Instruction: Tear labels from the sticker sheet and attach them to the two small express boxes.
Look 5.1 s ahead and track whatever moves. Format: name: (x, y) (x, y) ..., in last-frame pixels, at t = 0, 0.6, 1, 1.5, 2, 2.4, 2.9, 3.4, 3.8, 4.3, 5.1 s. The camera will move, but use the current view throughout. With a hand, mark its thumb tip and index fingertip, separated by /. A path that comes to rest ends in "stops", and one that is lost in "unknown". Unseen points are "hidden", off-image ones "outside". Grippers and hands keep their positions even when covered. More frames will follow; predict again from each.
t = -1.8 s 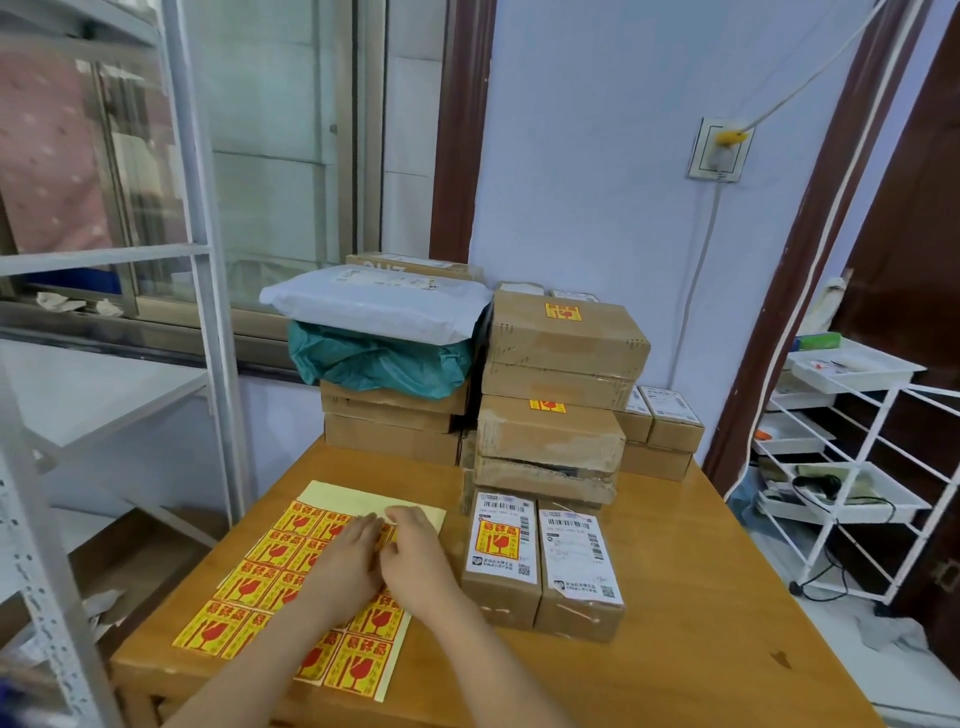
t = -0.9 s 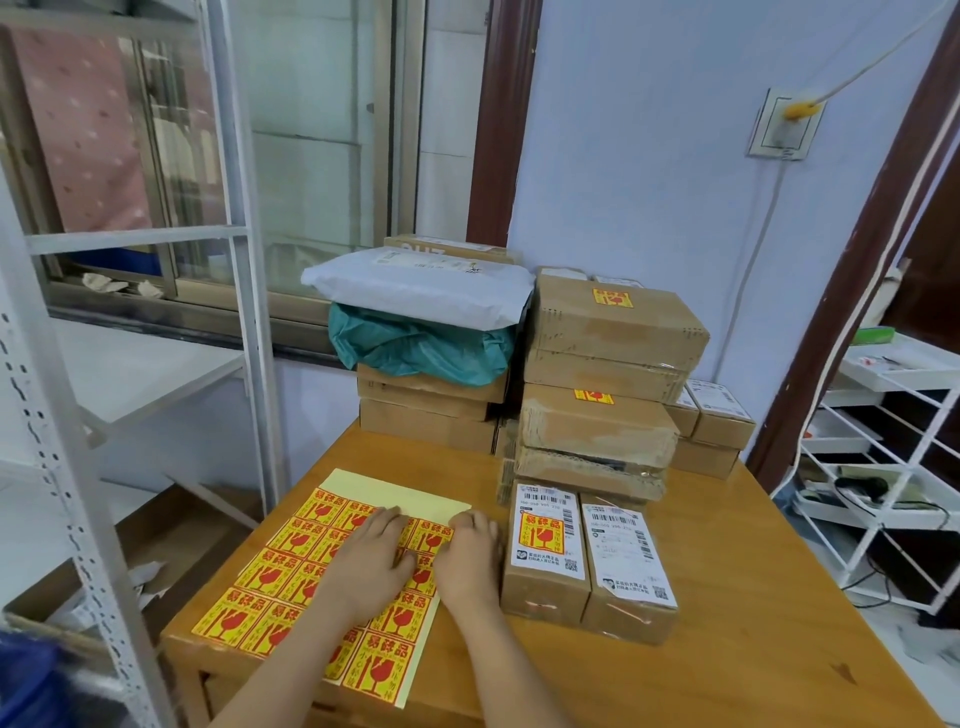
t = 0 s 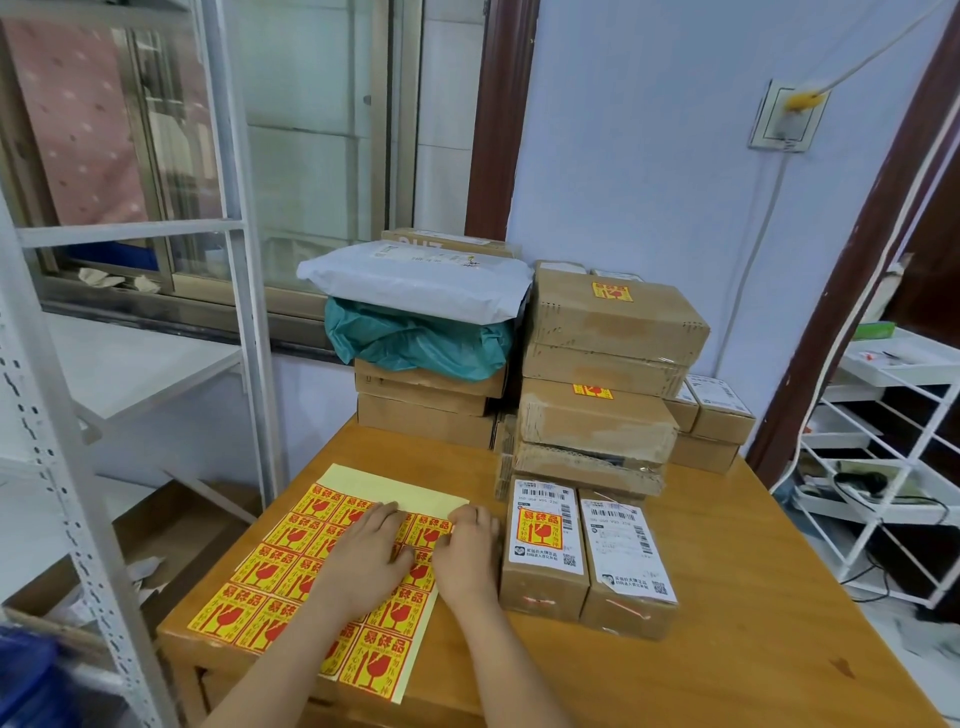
yellow and red fragile sticker: (425, 533) (425, 528) (422, 529) (422, 527) (426, 528) (436, 512) (456, 495) (586, 513) (638, 501) (630, 523) (626, 534)
left hand: (413, 535)/(408, 496) (414, 536)/(409, 497) (413, 537)/(410, 498) (416, 547)/(408, 501) (415, 543)/(407, 501) (413, 538)/(402, 498) (410, 481)/(420, 466) (556, 503)/(554, 523) (613, 487)/(616, 507) (609, 509)/(602, 527) (610, 519)/(597, 533)
right hand: (448, 530)/(449, 509) (442, 525)/(440, 501) (440, 522)/(426, 511) (444, 525)/(434, 509) (445, 527)/(436, 502) (435, 528)/(438, 488) (468, 497)/(467, 454) (611, 517)/(608, 479) (663, 504)/(653, 488) (639, 517)/(635, 529) (633, 522)/(641, 543)

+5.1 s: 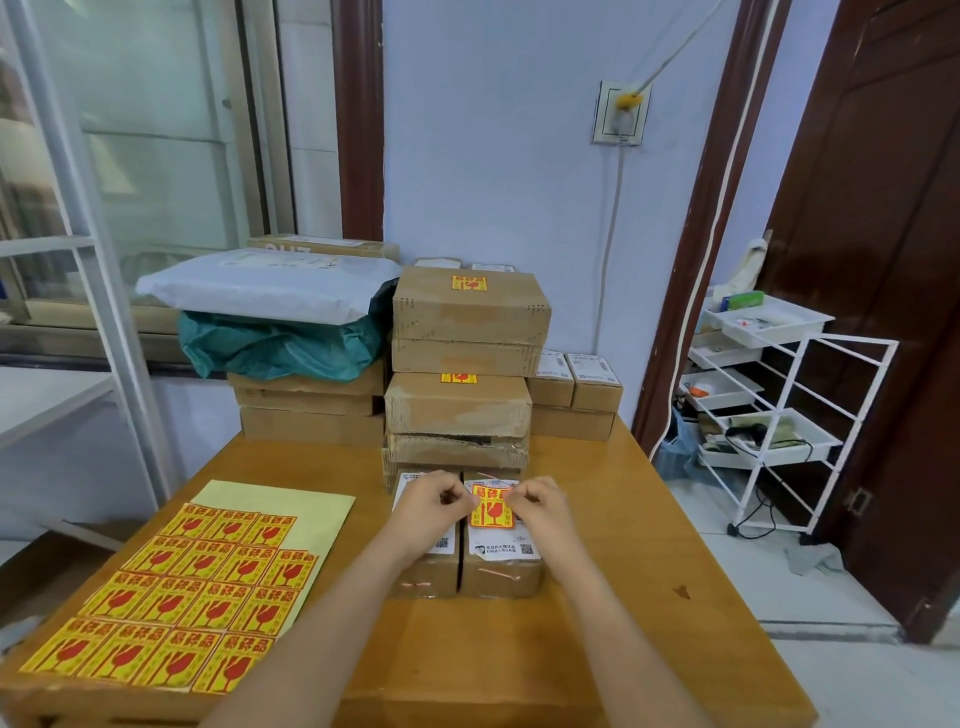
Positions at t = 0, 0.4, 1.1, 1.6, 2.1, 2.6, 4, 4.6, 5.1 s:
left hand: (476, 495)/(467, 511) (477, 497)/(465, 514) (480, 509)/(465, 519) (479, 516)/(466, 519) (480, 519)/(467, 522) (484, 525)/(466, 523) (487, 515)/(460, 499) (476, 510)/(460, 497) (469, 512)/(459, 497)
right hand: (502, 495)/(506, 513) (502, 501)/(505, 518) (500, 509)/(508, 522) (496, 510)/(505, 522) (494, 513)/(505, 522) (495, 513)/(505, 524) (487, 508)/(500, 492) (489, 503)/(501, 491) (499, 503)/(501, 488)

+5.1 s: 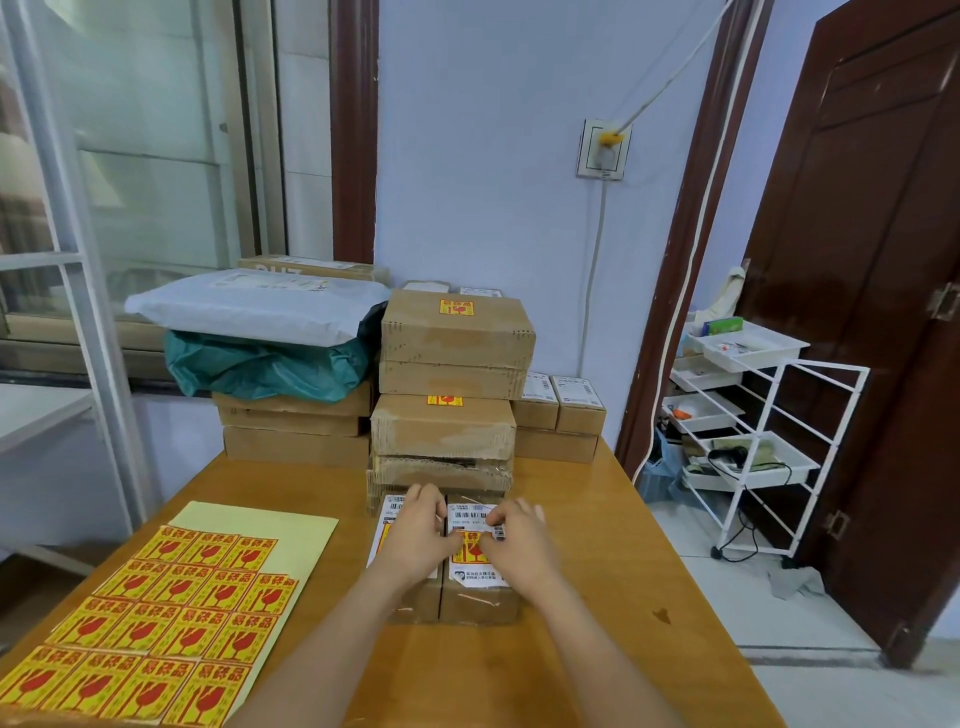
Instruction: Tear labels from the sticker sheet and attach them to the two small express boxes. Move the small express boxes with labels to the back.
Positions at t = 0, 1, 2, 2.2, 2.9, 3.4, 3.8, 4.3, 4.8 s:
small cardboard box with shipping label: (422, 588) (422, 588) (406, 557) (408, 557) (412, 566) (404, 556) (401, 550) (398, 555) (385, 547)
left hand: (452, 535)/(443, 520) (443, 531)/(443, 521) (379, 539)/(382, 514) (388, 550)/(385, 512) (389, 554)/(386, 521) (389, 558)/(382, 515) (388, 546)/(377, 507) (388, 542)/(378, 508) (495, 542)/(495, 514)
right hand: (483, 526)/(485, 511) (490, 527)/(484, 518) (507, 551)/(497, 523) (503, 545)/(504, 524) (498, 549)/(501, 527) (489, 557)/(501, 522) (497, 550)/(498, 525) (500, 541)/(495, 522) (570, 551)/(561, 551)

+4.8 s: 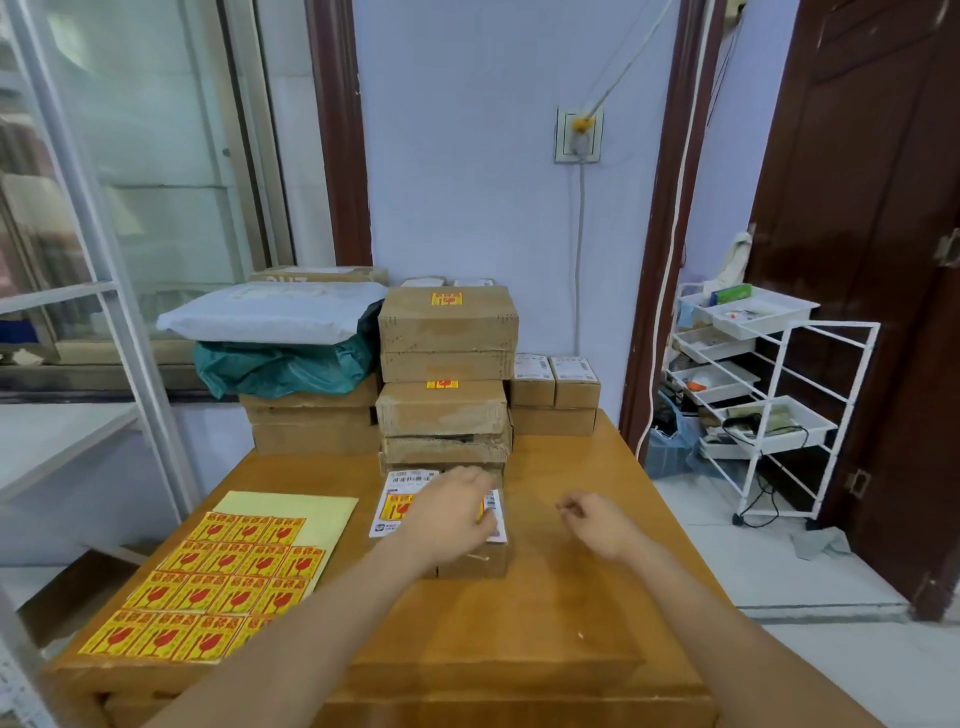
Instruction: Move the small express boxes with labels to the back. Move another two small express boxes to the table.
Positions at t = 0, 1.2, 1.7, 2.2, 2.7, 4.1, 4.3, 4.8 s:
small cardboard box with shipping label: (533, 380) (533, 380) (533, 375) (542, 379) (573, 368) (543, 419) (509, 444) (425, 511)
small cardboard box with shipping label: (574, 381) (574, 381) (575, 376) (583, 380) (620, 371) (627, 419) (591, 442) (504, 506)
left hand: (490, 500)/(490, 478) (555, 377)/(532, 364) (535, 370)/(511, 370) (535, 370)/(517, 374) (555, 356)/(549, 366) (529, 392)/(507, 394) (493, 416)/(476, 421) (407, 493)/(416, 493)
right hand: (563, 508)/(557, 510) (600, 380)/(593, 375) (586, 371)/(582, 370) (595, 373)/(594, 372) (629, 364)/(636, 366) (622, 412)/(637, 394) (587, 432)/(606, 410) (503, 501)/(513, 477)

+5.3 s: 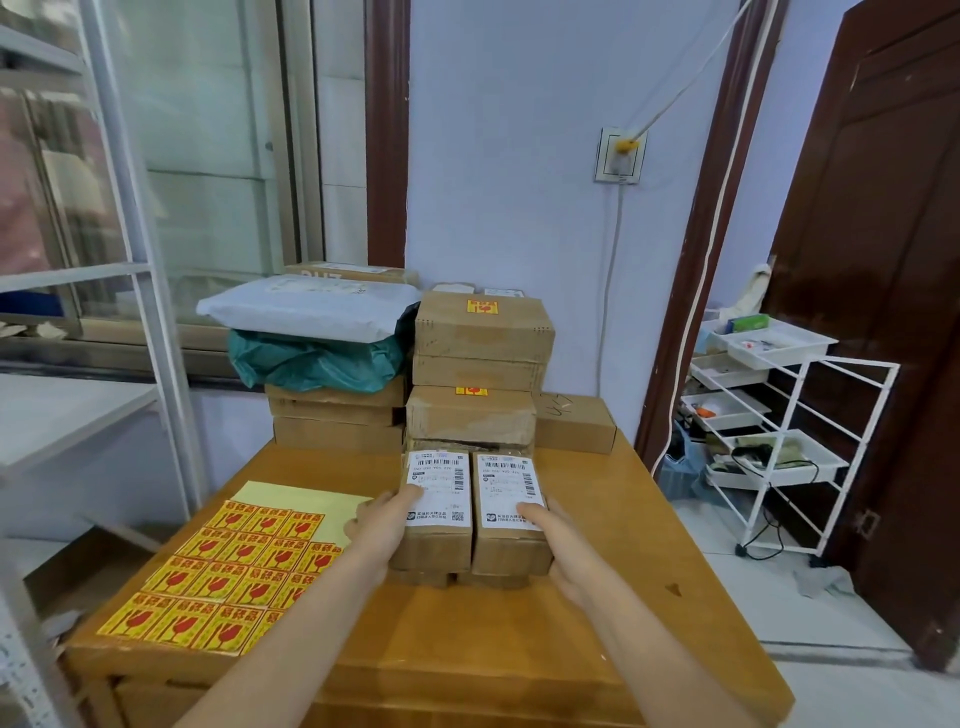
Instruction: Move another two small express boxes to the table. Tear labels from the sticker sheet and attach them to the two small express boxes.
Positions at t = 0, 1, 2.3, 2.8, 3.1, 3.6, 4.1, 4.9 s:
small cardboard box with shipping label: (435, 509) (443, 543) (444, 523) (451, 507) stops
small cardboard box with shipping label: (510, 512) (527, 543) (521, 527) (524, 511) stops
left hand: (419, 481)/(415, 502) (430, 513)/(424, 545) (433, 492)/(438, 507) (444, 479)/(433, 496) (443, 480)/(445, 498) (436, 476)/(442, 491) (378, 491)/(368, 497) (298, 535)/(294, 526)
right hand: (510, 509)/(512, 494) (529, 534)/(523, 517) (522, 516)/(520, 507) (520, 502)/(519, 497) (518, 500)/(525, 495) (526, 504)/(530, 493) (461, 473)/(450, 461) (333, 544)/(330, 519)

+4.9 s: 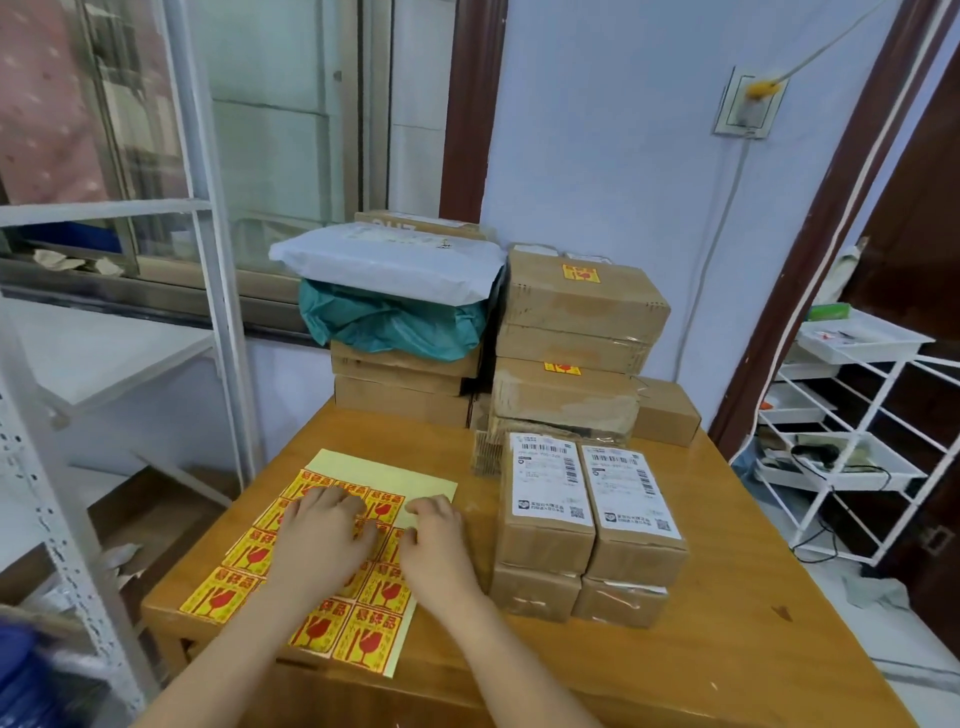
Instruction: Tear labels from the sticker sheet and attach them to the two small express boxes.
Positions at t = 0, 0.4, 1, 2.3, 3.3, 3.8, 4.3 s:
yellow and red fragile sticker: (350, 491) hidden hidden (345, 496) (343, 491) (346, 421) (515, 404)
left hand: (373, 510)/(366, 498) (372, 500)/(367, 473) (376, 498)/(377, 475) (325, 499)/(346, 484) (314, 498)/(325, 480) (320, 473)/(326, 469) (483, 373)/(494, 383)
right hand: (411, 524)/(404, 495) (409, 506)/(411, 477) (403, 507)/(402, 483) (378, 493)/(386, 470) (372, 477)/(365, 478) (375, 407)/(360, 412) (545, 382)/(532, 396)

